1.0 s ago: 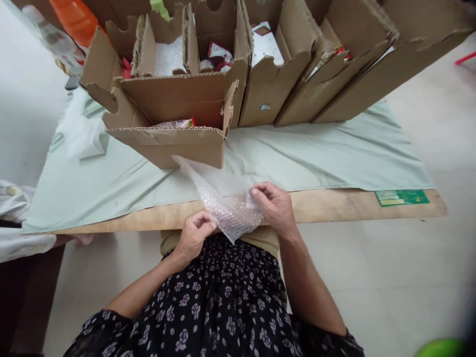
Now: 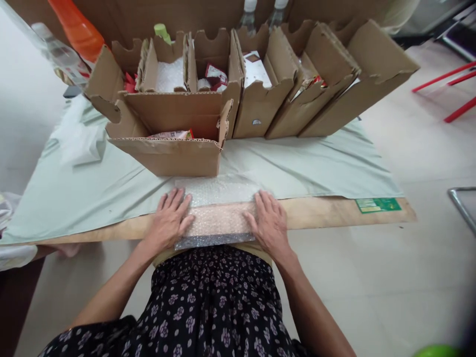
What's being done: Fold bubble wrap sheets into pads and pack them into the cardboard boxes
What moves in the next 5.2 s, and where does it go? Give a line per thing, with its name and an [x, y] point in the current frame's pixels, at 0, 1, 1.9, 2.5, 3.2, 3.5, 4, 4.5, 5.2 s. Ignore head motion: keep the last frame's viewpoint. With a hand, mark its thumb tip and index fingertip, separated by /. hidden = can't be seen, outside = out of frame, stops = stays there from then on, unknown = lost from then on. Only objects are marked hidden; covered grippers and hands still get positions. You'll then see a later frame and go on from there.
clear bubble wrap sheet: [219, 211] [219, 210] [219, 210] [214, 210] [215, 216] [218, 205] [218, 205] [208, 215] [207, 223]
left hand: [192, 215]/[191, 198] [176, 183]/[158, 161] [190, 206]/[192, 187] [198, 212]/[200, 193] [175, 233]/[187, 225] [179, 207]/[179, 212] [181, 204]/[176, 202] [173, 190]/[178, 183] [194, 233]/[205, 218]
right hand: [246, 211]/[253, 195] [227, 175]/[229, 157] [316, 198]/[318, 185] [249, 205]/[246, 190] [256, 228]/[245, 223] [255, 207]/[258, 213] [252, 199]/[258, 195] [232, 240]/[231, 217] [217, 257]/[207, 248]

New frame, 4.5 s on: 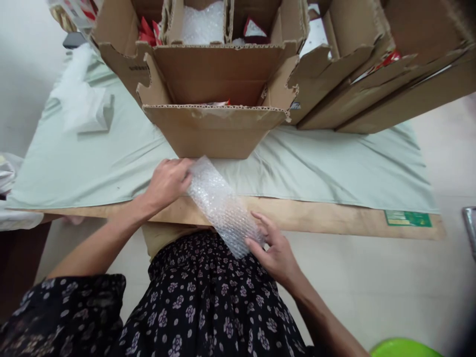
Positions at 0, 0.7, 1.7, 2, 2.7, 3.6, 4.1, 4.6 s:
clear bubble wrap sheet: [223, 206] [223, 216] [224, 193] [224, 192] [225, 184] [238, 207] [255, 89] hidden
left hand: [187, 174]/[193, 167] [209, 225]/[222, 210] [212, 220]/[215, 211] [207, 218]/[214, 214] [211, 189]/[212, 184] [230, 208]/[226, 171] [184, 140]/[196, 130] [184, 142]/[176, 107]
right hand: [248, 237]/[249, 212] [233, 254]/[221, 242] [233, 220]/[225, 216] [231, 223]/[224, 211] [229, 205]/[226, 195] [245, 203]/[243, 204] [258, 85]/[260, 85] unknown

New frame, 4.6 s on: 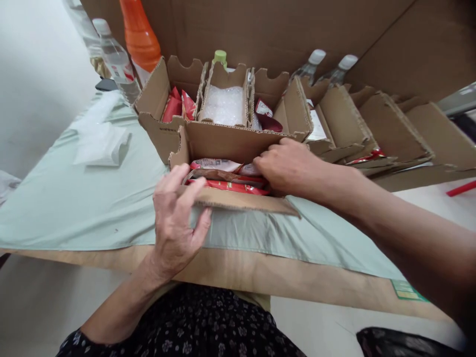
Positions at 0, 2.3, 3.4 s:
open cardboard box with red and orange snack packets: [231, 172] [119, 158] [120, 116]

